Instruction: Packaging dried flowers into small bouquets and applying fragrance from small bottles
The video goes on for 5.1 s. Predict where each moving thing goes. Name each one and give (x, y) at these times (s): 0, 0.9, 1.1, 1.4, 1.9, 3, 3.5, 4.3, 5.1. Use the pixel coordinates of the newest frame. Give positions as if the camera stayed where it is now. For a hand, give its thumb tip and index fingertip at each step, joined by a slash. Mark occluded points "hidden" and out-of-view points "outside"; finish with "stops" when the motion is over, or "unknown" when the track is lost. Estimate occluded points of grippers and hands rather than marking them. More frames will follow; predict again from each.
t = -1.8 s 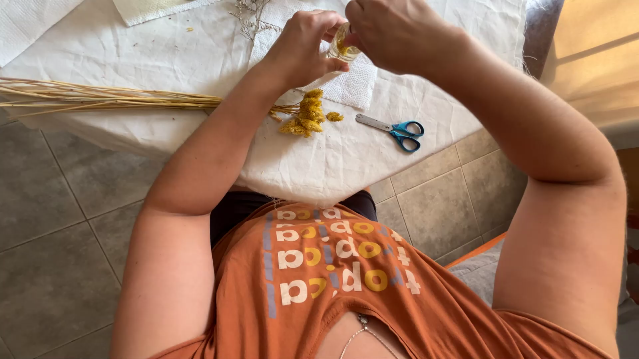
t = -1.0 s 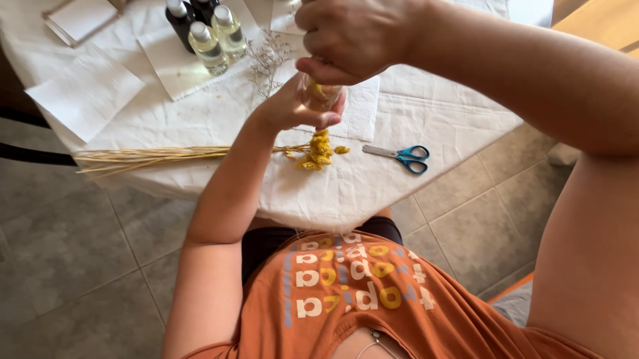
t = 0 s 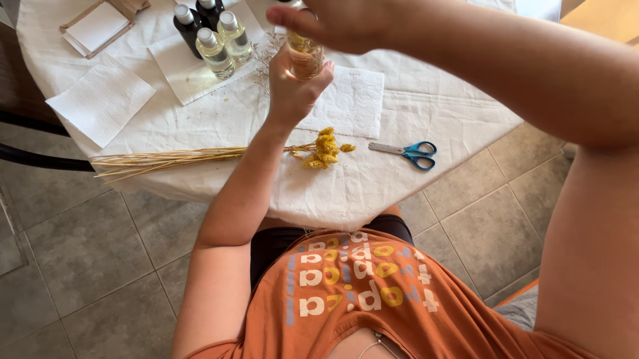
clear fragrance bottle with yellow flower inside: (304, 50) (315, 44) (320, 45) (328, 47) (337, 50) (400, 49) stops
white embossed paper towel: (339, 102) (339, 102) (339, 102) (339, 102) (339, 102) (368, 77) (378, 73) stops
bunch of yellow dried flowers: (224, 154) (224, 154) (224, 154) (224, 154) (224, 154) (224, 154) (224, 154) (218, 157) (138, 144)
left hand: (333, 66)/(322, 59) (298, 53)/(337, 49) (271, 23)/(281, 15) (230, 23)/(239, 22) (246, 24)/(254, 24) (249, 23)/(256, 30) (256, 28)/(264, 30) (253, 170)/(253, 146) unknown

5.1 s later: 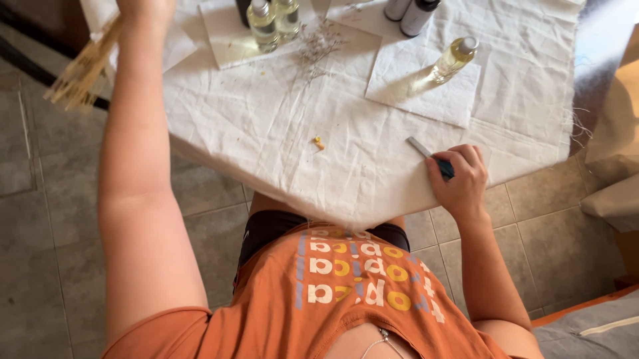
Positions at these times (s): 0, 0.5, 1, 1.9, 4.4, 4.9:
bunch of yellow dried flowers: (177, 95) (118, 70) (271, 125) (178, 18) (168, 37) (168, 37)
blue-handled scissors: (432, 160) (449, 150) (450, 149) (452, 144) hidden (445, 139)
right hand: (429, 157)/(436, 155) (445, 147)/(453, 147) (459, 161)/(464, 158) (465, 156)/(469, 151) unknown

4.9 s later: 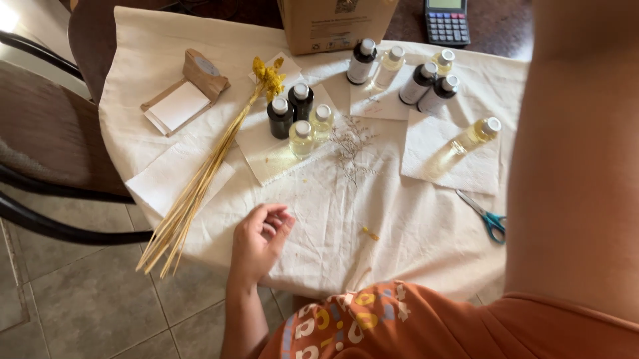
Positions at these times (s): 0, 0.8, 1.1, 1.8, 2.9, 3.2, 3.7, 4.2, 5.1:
blue-handled scissors: (485, 215) (485, 215) (485, 215) (485, 215) (535, 213) (607, 188) (505, 253) (504, 257) (462, 267)
pink dried bouquet in cellophane: hidden (531, 141) (404, 200) (396, 217) (418, 244) (416, 241) (437, 221) stops
left hand: (294, 220)/(285, 210) (490, 349)/(492, 300) (499, 340)/(504, 306) (368, 282)/(363, 261) (387, 280)/(377, 276) (388, 274)/(392, 272) (381, 271)/(391, 263) (400, 244)/(383, 244) (389, 239)/(388, 243)
right hand: (540, 4)/outside (555, 188)/(577, 180) (451, 250)/(446, 250) (537, 217)/(536, 211) (540, 220)/(546, 213) (606, 205)/(618, 199) (500, 261)/(515, 261) (500, 262)/(512, 266) (469, 276)/(494, 260)

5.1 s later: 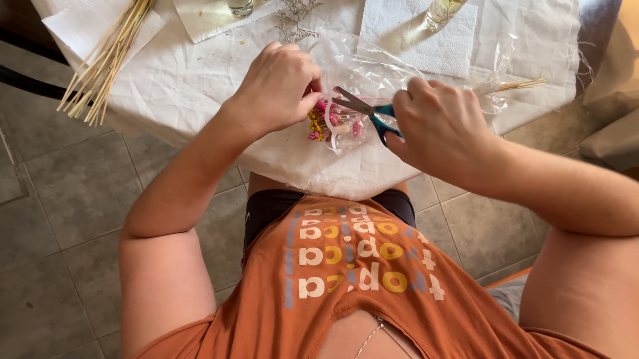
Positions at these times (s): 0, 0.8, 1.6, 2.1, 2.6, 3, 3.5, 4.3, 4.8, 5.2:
blue-handled scissors: (373, 112) (361, 105) (527, 29) (523, 20) stops
pink dried bouquet in cellophane: (384, 100) (374, 98) (385, 108) (384, 106) (378, 51) (222, 12) outside (88, 1) stops
clear fragrance bottle: (241, 7) (241, 7) (241, 7) (241, 7) (241, 7) (241, 7) (241, 7) outside (264, 12) (348, 69)
left hand: (315, 92)/(314, 98) (317, 94)/(311, 91) (288, 93)/(292, 83) (249, 84)/(249, 77) (258, 99)/(258, 90) (294, 67)/(279, 52) outside (253, 5)/outside (291, 25)/(277, 18) (368, 87)/(352, 53)
right hand: (385, 130)/(414, 116) (387, 104)/(398, 107) (526, 43)/(533, 33) (442, 113)/(438, 82) (448, 104)/(460, 82) (283, 104)/(295, 70) (325, 116)/(322, 89) (393, 112)/(391, 106) (396, 102)/(396, 101) (343, 41)/(373, 50)

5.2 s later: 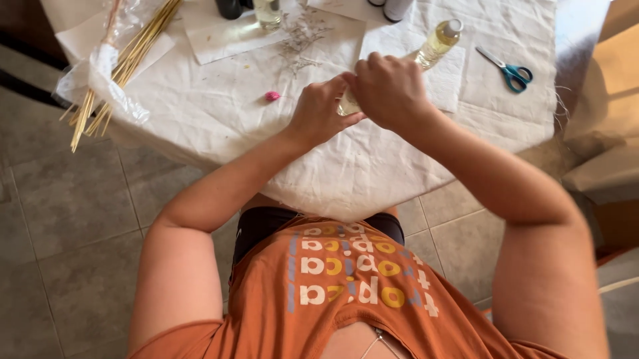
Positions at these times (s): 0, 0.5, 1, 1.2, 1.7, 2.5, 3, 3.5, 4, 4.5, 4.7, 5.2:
blue-handled scissors: (505, 69) (505, 69) (505, 69) (505, 69) (505, 69) (505, 69) (505, 69) (504, 69) (541, 92) (376, 176) (364, 177) (370, 175)
silver bottle cap: hidden hidden (365, 89) (366, 89) (384, 69) (372, 82) stops
pale branching dried sprig: (300, 42) (300, 42) (300, 42) (300, 42) (300, 42) (300, 42) (306, 35) (308, 31) (295, 64) (304, 109) stops
left hand: (366, 117)/(353, 85) (370, 120)/(358, 108) (370, 122)/(362, 96) (369, 122)/(360, 95) (368, 124)/(360, 86) (280, 108)/(276, 93) (307, 51)/(293, 57) (309, 53)/(306, 50) (296, 91)/(295, 78) (311, 134)/(301, 120) (310, 136)/(301, 125) (304, 135)/(301, 126)
right hand: (345, 74)/(373, 84) (341, 84)/(377, 91) (360, 101)/(351, 69) (359, 95)/(346, 80) (376, 76)/(370, 70) (398, 114)/(402, 96) (418, 122)/(421, 114) (517, 78)/(524, 72) (527, 104)/(531, 108) (370, 195)/(378, 197) (359, 198)/(369, 195) (358, 189)/(364, 187)

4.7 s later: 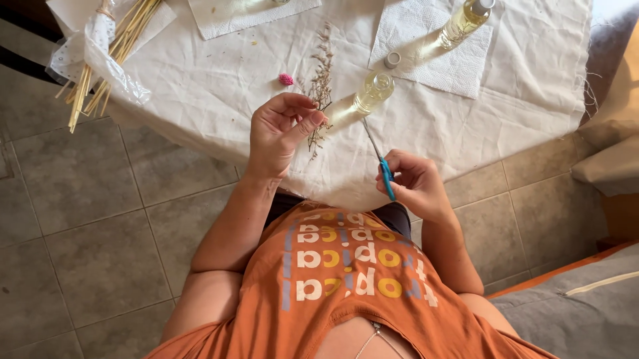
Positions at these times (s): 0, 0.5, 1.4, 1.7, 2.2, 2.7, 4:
blue-handled scissors: (382, 164) (391, 158) (372, 115) (389, 112) (393, 98) (404, 155) (362, 172)
pale branching dried sprig: (321, 88) (317, 84) (314, 94) (327, 101) (337, 111) (310, 85) (312, 91)
left hand: (325, 117)/(316, 104) (318, 115)/(315, 106) (341, 125)/(324, 124) (333, 127)/(326, 123) (328, 136)/(328, 131) (315, 118)/(308, 111) (326, 135)/(320, 131)
right hand: (373, 184)/(383, 181) (374, 175)/(380, 173) (339, 136)/(359, 130) (355, 125)/(376, 123) (371, 106)/(395, 100) (390, 174)/(405, 175) (350, 197)/(368, 204)

